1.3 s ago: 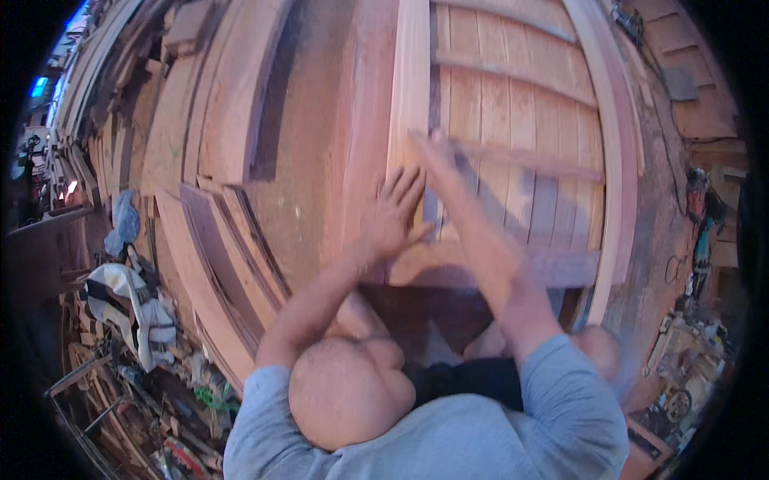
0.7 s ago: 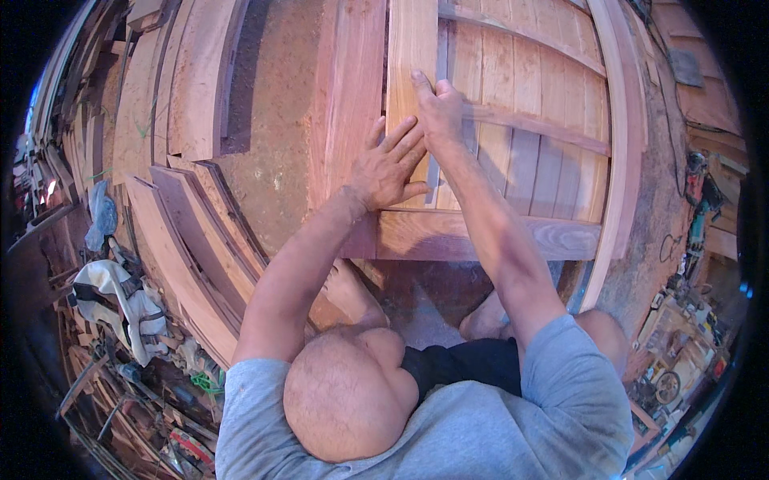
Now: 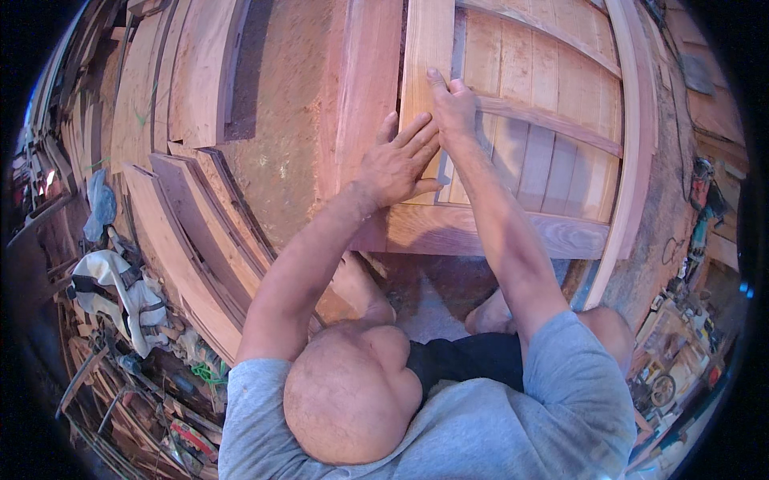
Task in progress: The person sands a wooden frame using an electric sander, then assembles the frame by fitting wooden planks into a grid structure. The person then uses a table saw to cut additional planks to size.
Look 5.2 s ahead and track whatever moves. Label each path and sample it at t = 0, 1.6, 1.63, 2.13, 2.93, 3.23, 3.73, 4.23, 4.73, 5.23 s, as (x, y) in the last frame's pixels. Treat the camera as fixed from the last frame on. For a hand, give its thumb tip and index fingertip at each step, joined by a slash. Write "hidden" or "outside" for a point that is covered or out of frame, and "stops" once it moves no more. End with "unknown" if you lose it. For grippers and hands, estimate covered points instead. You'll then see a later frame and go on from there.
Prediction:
long pale wooden plank: (631, 84) (631, 84) (631, 84) (631, 84) (631, 84) (631, 84) (631, 84) (631, 84) (633, 80) (610, 82)
yellowish door frame plank: (429, 42) outside outside (427, 24) outside stops
left hand: (439, 187)/(440, 132) (395, 188)/(382, 137) (404, 192)/(395, 138) (419, 184)/(418, 108) (414, 146)/(392, 96) (416, 145)/(408, 101) (408, 158)/(395, 120) (376, 174)/(384, 126) (374, 178)/(379, 132) (389, 170)/(393, 138)
right hand: (431, 67)/(434, 94) (453, 120)/(461, 108) (455, 111)/(463, 100) (444, 20)/(441, 39) (412, 40)/(428, 37) (444, 109)/(445, 94) (471, 131)/(461, 109) (545, 133)/(542, 124) (563, 296)/(577, 284) (542, 267)/(554, 259)

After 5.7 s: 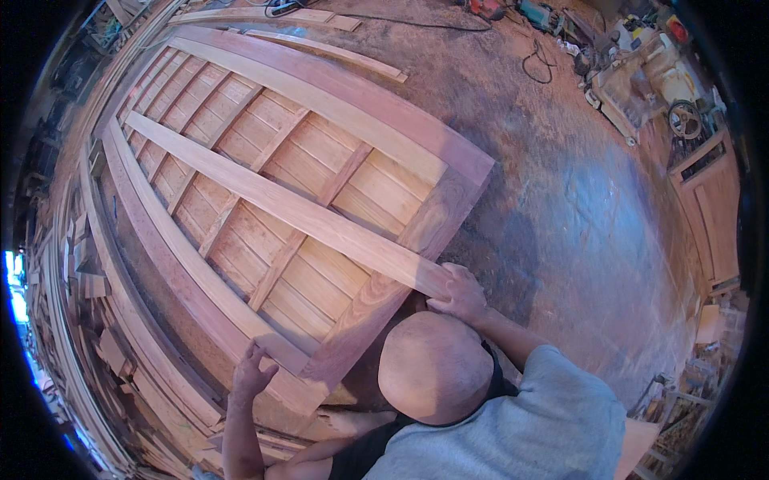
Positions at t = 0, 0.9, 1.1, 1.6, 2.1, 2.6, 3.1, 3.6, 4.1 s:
long pale wooden plank: (264, 196) (216, 188) (219, 190) (213, 194) (246, 175) (231, 177) (217, 167) stops
left hand: (278, 369)/(268, 353) (278, 351)/(262, 332) (278, 351)/(262, 331) (277, 350)/(262, 333) (273, 351)/(262, 335) (264, 346)/(254, 333) (319, 405)/(304, 389) (436, 417)/(422, 422) (489, 187)/(445, 220)
right hand: (433, 300)/(440, 272) (432, 305)/(438, 293) (433, 303)/(440, 293) (433, 302)/(441, 296) (453, 272)/(472, 276) (421, 261)/(435, 260) (505, 296)/(518, 291) (620, 264)/(621, 270) (612, 119)/(617, 132)

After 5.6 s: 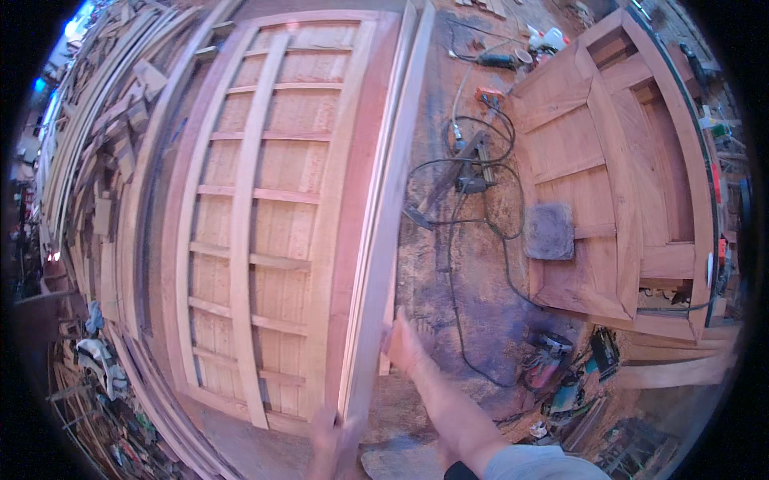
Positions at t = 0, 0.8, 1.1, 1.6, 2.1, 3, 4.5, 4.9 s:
bundle of long wooden planks: (384, 222) (269, 373) (238, 345) (263, 364) (269, 367) (280, 368) hidden hidden
left hand: (357, 419)/(340, 420) outside (274, 456)/(255, 451) (269, 458)/(281, 450) (261, 445)/(276, 437) outside outside unknown
right hand: (400, 309)/(376, 315) (280, 350)/(294, 336) (261, 340)/(279, 324) (258, 328)/(267, 322) (258, 333)/(262, 328) (347, 424)/(333, 425) unknown

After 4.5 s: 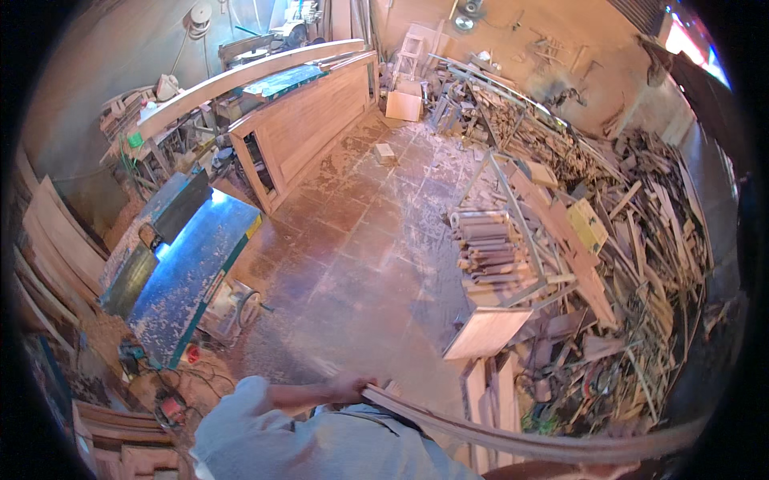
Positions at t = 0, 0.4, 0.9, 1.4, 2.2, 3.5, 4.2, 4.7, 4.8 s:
bundle of long wooden planks: (553, 448) (527, 287) (376, 177) (303, 155) (265, 110) (255, 122) (197, 122) stops
left hand: (371, 406)/(371, 394) (331, 368)/(319, 355) (244, 203)/(218, 200) (223, 153)/(217, 136) (211, 105)/(205, 91) (282, 158)/(277, 170) (329, 186)/(333, 195) (367, 223)/(371, 231) (366, 236)/(369, 244)
right hand: (642, 455)/(643, 424) (596, 223)/(582, 205) (425, 96)/(418, 97) (332, 88)/(330, 91) (276, 74)/(278, 78) (287, 79)/(289, 77) (262, 90)/(262, 89) (319, 170)/(311, 177) (321, 183)/(314, 191)

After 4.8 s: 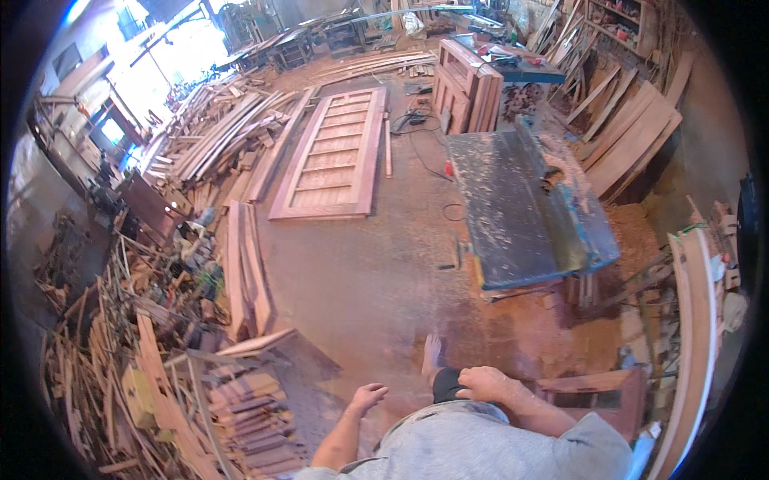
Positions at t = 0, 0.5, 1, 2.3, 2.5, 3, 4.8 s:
left hand: (387, 389)/(383, 388) (320, 339)/(320, 343) (323, 247)/(327, 250) (365, 116)/(365, 119) (371, 91)/(369, 96) (364, 93)/(365, 96) (418, 52)/(417, 54)
right hand: (458, 396)/(463, 385) (379, 227)/(382, 222) (407, 207)/(419, 209) (441, 128)/(447, 133) (435, 112)/(441, 119) (415, 81)/(418, 83) (464, 45)/(466, 45)

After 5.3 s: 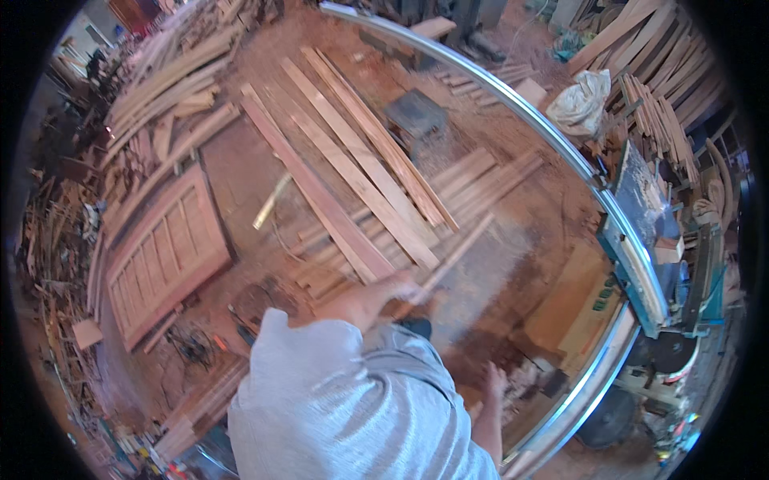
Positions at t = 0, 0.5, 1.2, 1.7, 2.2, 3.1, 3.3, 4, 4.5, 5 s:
light tan wooden board: (387, 140) (387, 140) (387, 140) (387, 140) (387, 140) (387, 140) (387, 140) (387, 140) (400, 178) (412, 169)
left hand: (417, 293)/(417, 281) (429, 281)/(423, 274) (451, 367)/(444, 363) (388, 352)/(384, 349) (426, 362)/(420, 359) (422, 362)/(418, 359) (418, 364)/(414, 361) (432, 361)/(428, 359) (488, 353)/(474, 349) (479, 346)/(473, 350)
right hand: (488, 366)/(489, 370) (527, 342)/(531, 344) (569, 160)/(578, 151) (566, 163)/(576, 151) (565, 161)/(574, 151) (563, 160)/(573, 152) (563, 160)/(573, 149) (551, 188)/(560, 180) (440, 254)/(450, 244) (459, 252)/(453, 250)

